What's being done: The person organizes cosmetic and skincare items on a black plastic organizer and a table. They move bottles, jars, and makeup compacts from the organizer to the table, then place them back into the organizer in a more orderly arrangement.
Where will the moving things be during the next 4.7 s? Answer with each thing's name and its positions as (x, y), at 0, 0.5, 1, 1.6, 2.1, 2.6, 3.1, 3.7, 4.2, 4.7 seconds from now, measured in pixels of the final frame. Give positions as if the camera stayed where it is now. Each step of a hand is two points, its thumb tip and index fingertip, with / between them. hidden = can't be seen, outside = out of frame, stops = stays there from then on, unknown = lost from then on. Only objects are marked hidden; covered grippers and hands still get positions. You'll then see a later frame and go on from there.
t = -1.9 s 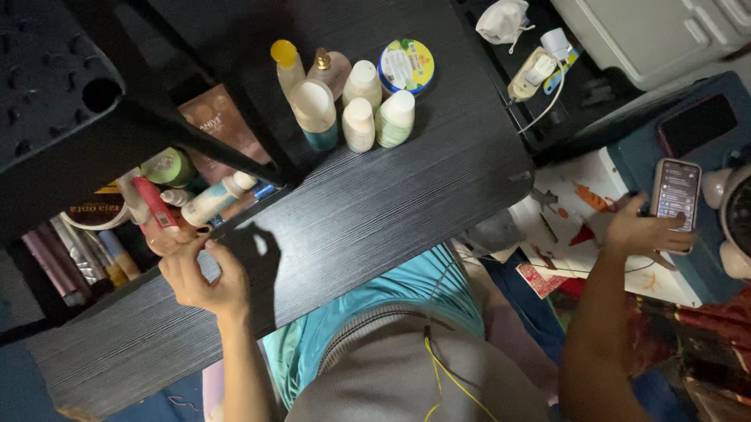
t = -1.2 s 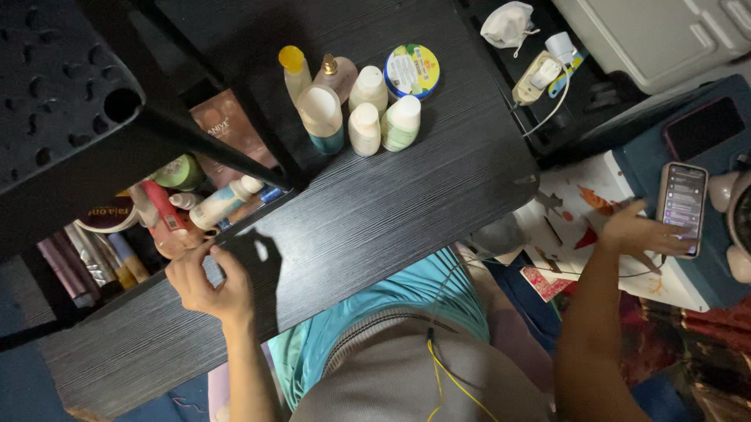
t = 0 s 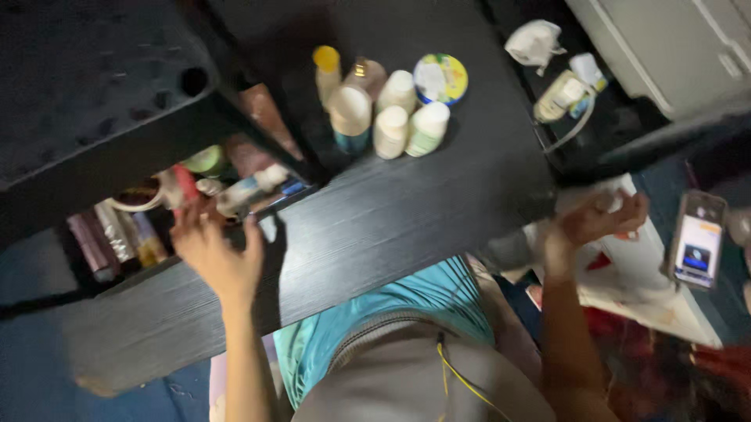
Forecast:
black plastic tiered organizer: (100, 105) (100, 105) (100, 105) (100, 105) (100, 105) (100, 105) (100, 105) (36, 141) outside outside
small white bottle with teal label: (250, 189) (250, 189) (251, 206) (384, 243) (428, 157) (436, 150) stops
brown makeup palette: (261, 129) (261, 129) (261, 129) (261, 129) (261, 129) (261, 129) (261, 129) (261, 129) (261, 129) (240, 181)
left hand: (250, 217)/(211, 201) (273, 221)/(224, 194) (264, 219)/(225, 200) (367, 271)/(351, 233) (254, 193)/(244, 178) (273, 197)/(232, 166) (258, 165)/(244, 154) (182, 251)/(169, 258) (164, 279)/(142, 289) (242, 174)/(208, 186)
right hand: (595, 192)/(626, 190) (414, 164)/(445, 137) (409, 165)/(432, 140) (382, 251)/(395, 228) (423, 177)/(441, 154) (452, 178)/(463, 144) (451, 198)/(466, 168) (308, 196)/(307, 172) (276, 205)/(270, 180) (318, 218)/(315, 185)

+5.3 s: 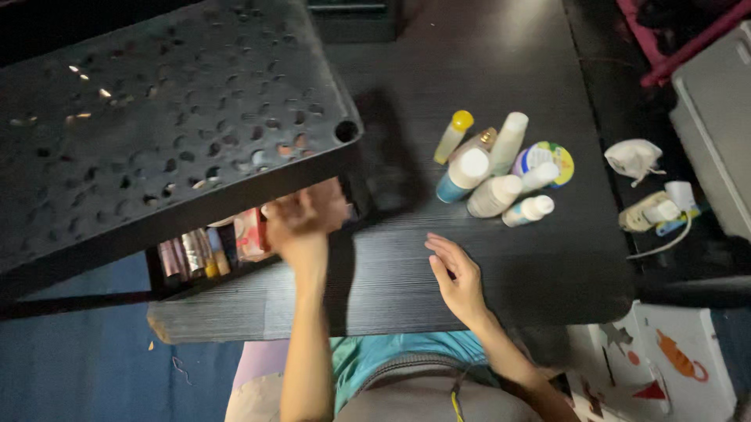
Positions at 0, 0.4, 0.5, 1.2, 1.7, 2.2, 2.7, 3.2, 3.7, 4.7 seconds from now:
brown makeup palette: (323, 205) (384, 276) (401, 257) (421, 205) (414, 183) (393, 156) stops
pink rectangular compact: hidden (361, 335) (392, 303) (426, 243) (461, 246) (460, 231) stops
clear teal square case: hidden hidden hidden hidden (427, 229) (430, 224) (413, 215) stops
blue and tan foundation bottle: (327, 225) (327, 225) (327, 225) (327, 225) (327, 225) (327, 225) (339, 219) (336, 224) (408, 241) (430, 201)
green-lidded jar: hidden (280, 196) (280, 196) (280, 196) (280, 196) hidden hidden hidden hidden (302, 201)
left hand: (304, 195)/(291, 188) (355, 281)/(345, 284) (379, 260)/(368, 263) (416, 239)/(387, 211) (402, 212)/(391, 190) (402, 205)/(392, 188) (356, 226)/(325, 201) (344, 234)/(328, 219) (391, 252)/(387, 233) (302, 189)/(288, 181)
right hand: (432, 258)/(432, 239) (461, 245)/(454, 240) (471, 243)/(466, 236) (434, 259)/(435, 234) (469, 265)/(482, 244) (454, 254)/(474, 236) (437, 246)/(444, 224) (438, 257)/(441, 236) (412, 275)/(429, 233) (434, 249)/(450, 213)

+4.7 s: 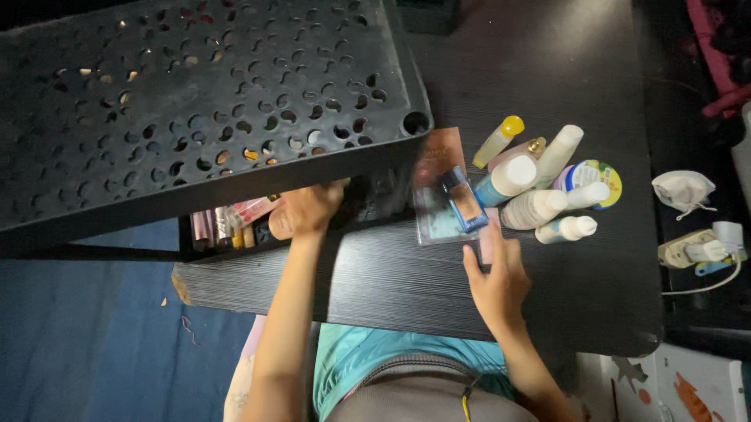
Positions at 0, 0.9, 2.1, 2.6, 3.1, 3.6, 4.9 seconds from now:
green-lidded jar: (337, 185) (529, 258) (528, 245) stops
slim white bottle: hidden (310, 199) (465, 287) (487, 260) (489, 259) (491, 254) (482, 248)
pink bottle with clear cap: (251, 211) (249, 210) (400, 255) (463, 137) (490, 117) (480, 131) (480, 131)
left hand: (339, 173)/(326, 163) (329, 206)/(296, 194) (453, 300)/(444, 260) (482, 150)/(452, 122) (487, 116)/(475, 120) (452, 224)/(455, 218) (450, 245)/(440, 218)
right hand: (464, 253)/(487, 219) (509, 264)/(548, 252) (463, 291)/(474, 277) (471, 262)/(489, 248) (473, 262)/(490, 248) (478, 261)/(495, 245) (480, 266)/(496, 248)

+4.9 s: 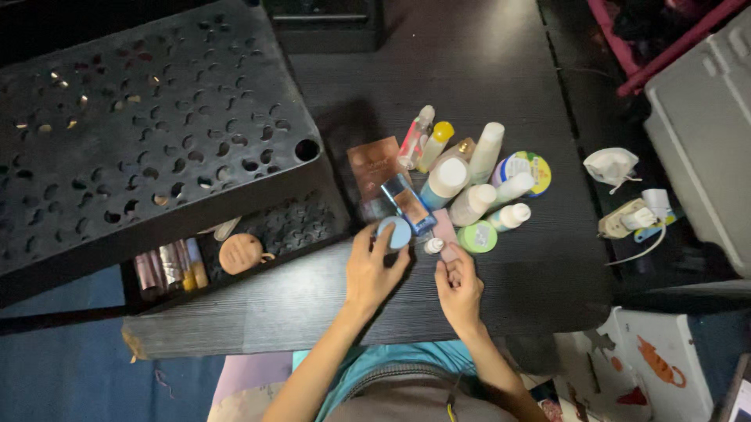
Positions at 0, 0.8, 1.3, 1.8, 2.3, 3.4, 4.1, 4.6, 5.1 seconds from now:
round blue-lidded jar: (393, 232) (386, 215) stops
round peach compact with loop: (241, 253) (250, 240) (370, 281) (500, 257) (488, 238) stops
small translucent plastic case: hidden hidden hidden hidden hidden hidden (367, 290) (447, 279) (421, 207)
white tub with maroon and yellow lid: hidden hidden hidden hidden (203, 224) (193, 221) (355, 304) (416, 288) (424, 292)
left hand: (405, 249)/(391, 224) (277, 246)/(232, 233) (385, 298)/(354, 258) (263, 228)/(238, 210) (254, 220)/(235, 209) (241, 175)/(227, 162) (382, 308)/(354, 285) (453, 308)/(438, 276) (435, 231)/(412, 208)
right hand: (438, 265)/(450, 245) (444, 269)/(468, 255) (410, 297)/(413, 258) (498, 264)/(518, 249) (490, 260)/(513, 237) (480, 265)/(529, 249) (386, 343)/(386, 299) (425, 326)/(434, 280) (423, 322)/(435, 269)

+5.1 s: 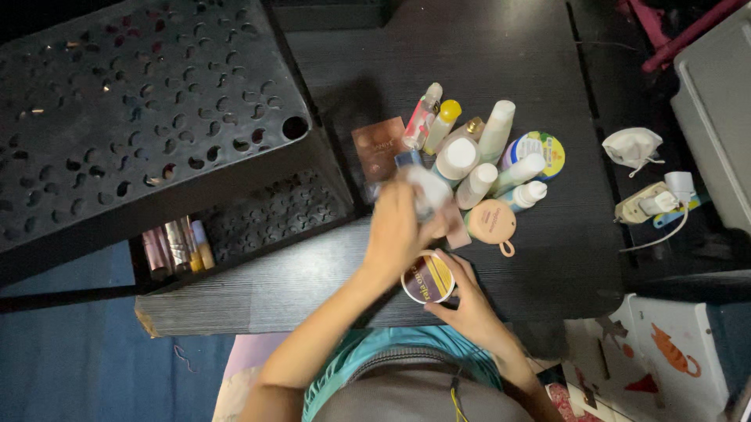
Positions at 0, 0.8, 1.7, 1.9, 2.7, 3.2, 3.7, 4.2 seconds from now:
small translucent plastic case: (425, 190) (383, 145) hidden hidden hidden hidden hidden hidden
bunch of makeup tubes: (171, 249) (171, 249) (164, 235) (172, 232) (179, 240) (237, 211) (348, 285) (380, 175)
left hand: (439, 215)/(415, 191) (404, 156)/(382, 131) (193, 221)/(150, 224) (208, 227)/(151, 233) (213, 218)/(181, 204) (246, 214)/(236, 204) (370, 291)/(341, 257) (402, 187)/(370, 159)
right hand: (427, 307)/(440, 253) (441, 292)/(454, 255) (407, 285)/(408, 261) (407, 283)/(409, 259) (407, 285)/(408, 259) (408, 282)/(410, 257) (377, 318)/(381, 269) (403, 223)/(410, 177)

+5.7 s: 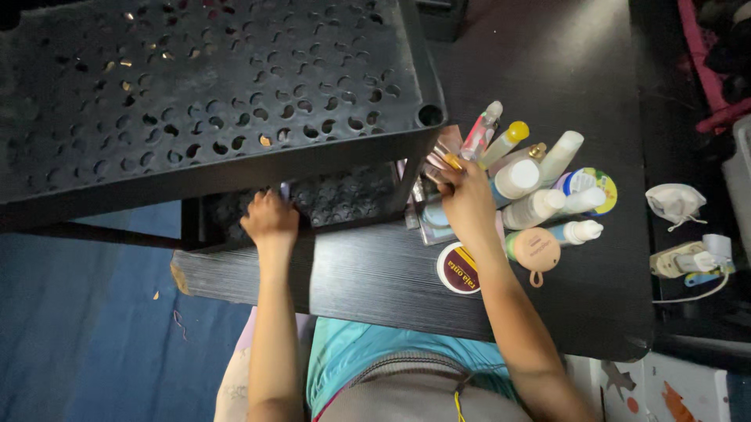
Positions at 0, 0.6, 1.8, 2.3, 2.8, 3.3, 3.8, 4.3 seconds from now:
concealer tube with blue cap: (283, 193) hidden (494, 212) (508, 206) stops
white roll-on bottle: (533, 209) (533, 209) (533, 209) (533, 209) (533, 209) (559, 203) (604, 219) (516, 241)
left hand: (286, 199)/(276, 190) (296, 141)/(285, 126) (480, 179)/(470, 174) (484, 296)/(488, 266) (485, 302)/(490, 267) (486, 268)/(490, 236) (569, 257)/(596, 166) (528, 298)/(525, 204)
right hand: (444, 186)/(444, 172) (450, 192)/(449, 183) (520, 263)/(520, 248) (558, 265)/(546, 270) (595, 218)/(603, 201) (574, 211)/(604, 186) (616, 278)/(704, 228) (607, 204)/(618, 193)

